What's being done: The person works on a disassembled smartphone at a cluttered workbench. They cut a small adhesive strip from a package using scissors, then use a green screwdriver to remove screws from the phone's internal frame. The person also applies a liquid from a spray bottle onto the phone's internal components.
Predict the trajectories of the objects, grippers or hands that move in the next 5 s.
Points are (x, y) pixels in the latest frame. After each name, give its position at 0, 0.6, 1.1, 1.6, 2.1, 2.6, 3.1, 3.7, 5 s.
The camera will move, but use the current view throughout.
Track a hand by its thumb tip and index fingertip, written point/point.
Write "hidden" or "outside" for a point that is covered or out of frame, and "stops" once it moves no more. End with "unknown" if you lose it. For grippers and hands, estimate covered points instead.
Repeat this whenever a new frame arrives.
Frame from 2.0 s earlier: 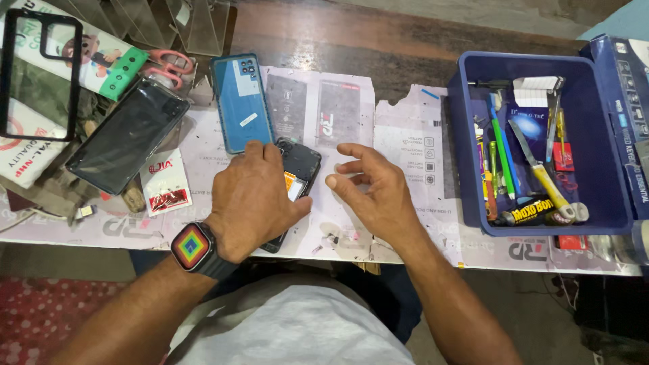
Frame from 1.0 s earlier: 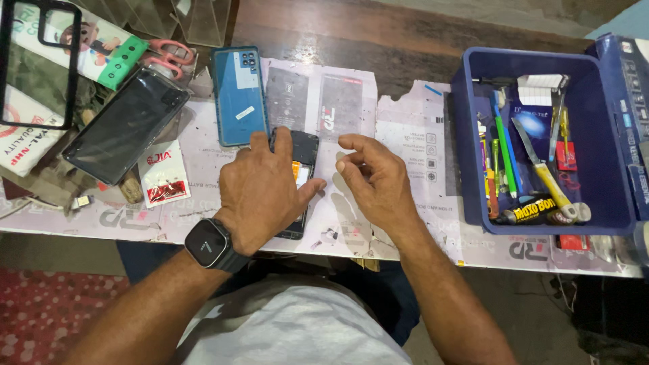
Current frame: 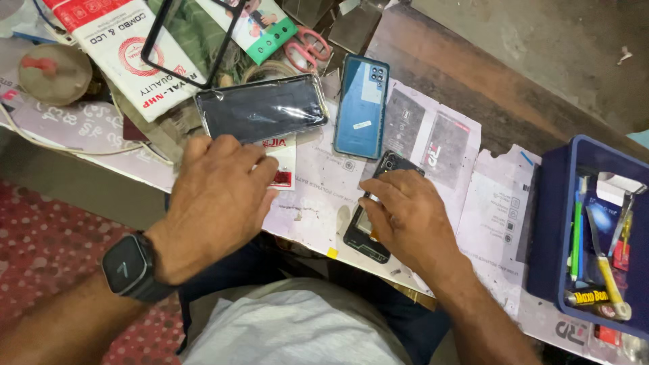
small white and red packet: (278, 162) (278, 162) (278, 162) (291, 181) (290, 180) (306, 207) (319, 214) (322, 205) (291, 153)
pink-handled scissors: (305, 52) (305, 52) (305, 52) (305, 52) (305, 52) (305, 52) (305, 52) (305, 52) (358, 18)
black phone screen in clear plastic wrap: (262, 108) (245, 85) (243, 97) stops
left hand: (273, 194)/(271, 171) (269, 162)/(266, 142) (280, 244)/(270, 191) (281, 248)/(274, 195) (281, 251)/(273, 193) (303, 221)/(304, 189) (323, 198)/(324, 198) (325, 193)/(302, 193) (288, 140)/(288, 114)
right hand: (365, 205)/(365, 185) (373, 228)/(372, 208) (292, 178)/(295, 132) (297, 181)/(301, 160) (291, 190)/(299, 159) (324, 194)/(319, 189) (337, 214)/(330, 201) (346, 168)/(356, 159) (369, 22)/(377, 4)

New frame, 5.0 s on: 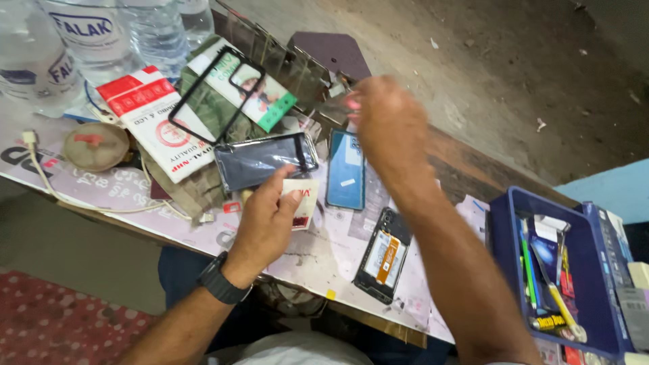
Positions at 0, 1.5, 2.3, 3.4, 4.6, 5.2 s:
small white and red packet: (298, 203) (349, 224) (351, 234) (349, 229) (347, 225) (346, 222)
pink-handled scissors: (348, 104) (414, 279) (394, 281) (392, 273) (390, 273) (385, 271)
left hand: (297, 192)/(294, 172) (345, 225)/(347, 199) (350, 232)/(354, 214) (349, 224)/(354, 211) (346, 218)/(350, 205) (345, 218)/(349, 206)
right hand: (355, 107)/(360, 96) (420, 327)/(392, 281) (386, 307)/(373, 280) (384, 305)/(374, 282) (376, 299)/(369, 277) (369, 295)/(365, 276)

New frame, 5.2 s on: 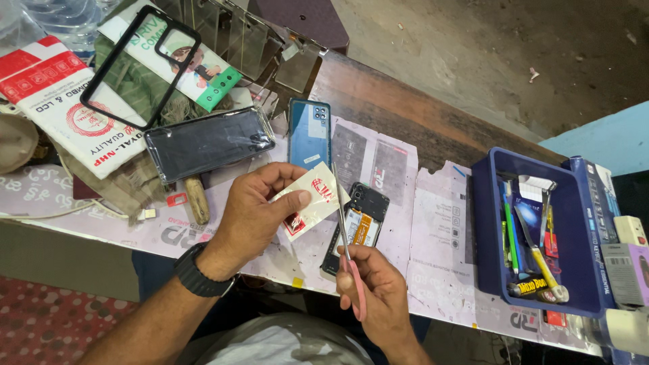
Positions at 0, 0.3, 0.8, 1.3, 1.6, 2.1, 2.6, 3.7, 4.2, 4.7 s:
small white and red packet: (307, 200) (308, 201) (305, 203) (311, 210) (306, 210) (311, 207) (315, 200) (313, 209) (314, 198) (292, 197)
pink-handled scissors: (347, 253) (361, 260) (434, 206) (443, 217) (443, 217) (443, 217) (443, 217) (443, 217) (443, 217) (452, 197)
small white triangular scrap: hidden (352, 182) (341, 200) (344, 205) (368, 165) (404, 104) stops
left hand: (308, 195)/(312, 180) (308, 193)/(314, 178) (303, 193)/(312, 180) (311, 204)/(321, 189) (305, 202)/(313, 188) (329, 248)/(317, 172) (326, 233)/(326, 178) (329, 234)/(327, 186) (320, 228)/(311, 172) (295, 204)/(298, 189)
right hand: (342, 274)/(339, 253) (359, 257)/(359, 243) (432, 224)/(444, 220) (346, 204)/(340, 194) (412, 144)/(399, 132) (330, 188)/(330, 177) (334, 180)/(324, 174) (320, 208)/(318, 197) (331, 204)/(332, 194) (435, 215)/(431, 211)

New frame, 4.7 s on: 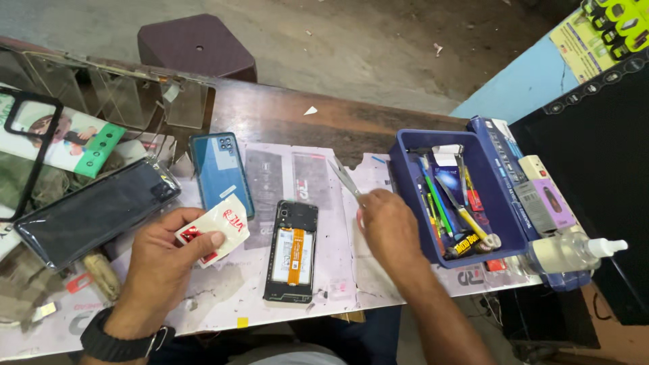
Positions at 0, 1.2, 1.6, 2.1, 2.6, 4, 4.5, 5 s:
small white and red packet: (214, 231) (213, 222) (221, 228) (225, 231) (223, 231) (228, 247) (232, 243) (229, 238)
pink-handled scissors: (354, 191) (277, 291) (270, 285) (270, 285) (271, 287) (297, 293) (297, 289) (299, 285)
left hand: (219, 237)/(219, 221) (218, 226)/(214, 210) (228, 232)/(222, 214) (231, 234)/(226, 219) (229, 234)/(225, 217) (229, 240)/(241, 225) (233, 238)/(247, 225) (228, 230)/(243, 217)
right hand: (362, 205)/(358, 202) (304, 313)/(290, 285) (291, 304)/(280, 277) (290, 306)/(280, 280) (285, 306)/(279, 288) (319, 303)/(308, 300) (315, 296)/(304, 298) (312, 302)/(306, 297)

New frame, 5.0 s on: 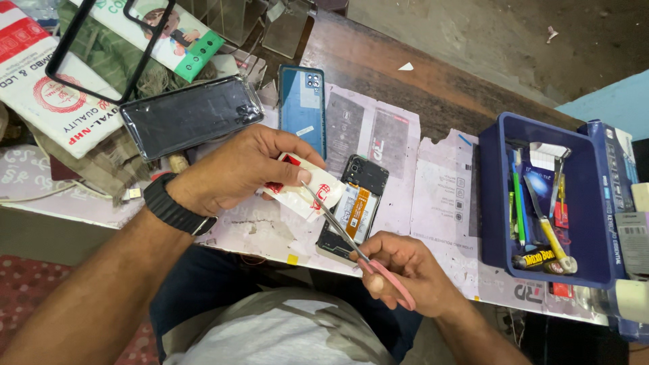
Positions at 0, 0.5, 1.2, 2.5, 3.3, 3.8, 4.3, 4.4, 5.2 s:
small white and red packet: (303, 187) (303, 178) (310, 179) (286, 155) (280, 164) (285, 157) (277, 161) (278, 162) (289, 158)
pink-handled scissors: (360, 253) (396, 266) (456, 178) stops
left hand: (305, 179)/(322, 170) (305, 159)/(318, 157) (300, 167)/(302, 163) (291, 161)/(292, 161) (309, 160)/(289, 131) (301, 165)/(291, 129) (289, 154)/(285, 139) (297, 162)/(292, 143) (301, 151)/(298, 153)
right hand: (366, 274)/(358, 267) (399, 272)/(395, 274) (355, 189)/(353, 179) (313, 165)/(306, 152) (309, 167)/(292, 150) (309, 167)/(302, 156) (295, 172)/(290, 159) (298, 172)/(292, 156) (315, 158)/(304, 145)

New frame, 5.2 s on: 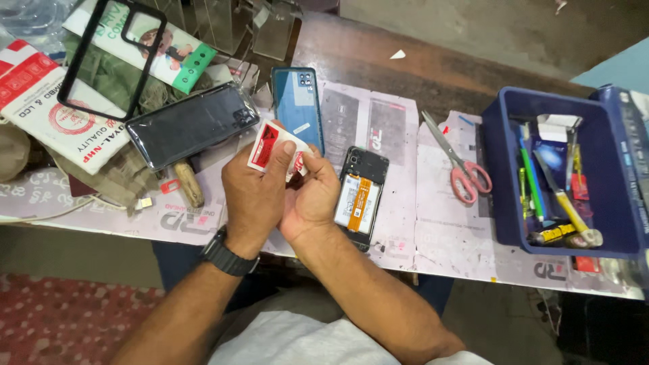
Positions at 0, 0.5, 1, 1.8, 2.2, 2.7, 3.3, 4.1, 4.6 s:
small white and red packet: (279, 151) (263, 139) (244, 147) (242, 155) (244, 152) (250, 149) (260, 143) (279, 158) (279, 185)
tiny dark screws: hidden (312, 172) (335, 139) (325, 121) hidden hidden hidden hidden hidden
left hand: (290, 144)/(289, 146) (251, 126)/(265, 130) (229, 135)/(241, 149) (229, 143)/(231, 148) (232, 143)/(236, 146) (236, 137)/(246, 144) (171, 147)/(210, 183) (241, 200)/(224, 165) (266, 205)/(259, 202)
right hand: (309, 151)/(297, 139) (344, 135)/(316, 117) (377, 98)/(337, 84) (353, 65)/(306, 72) (337, 67)/(289, 54) (288, 149)/(253, 109) (277, 131)/(268, 124) (297, 148)/(285, 143) (300, 161)/(290, 156)

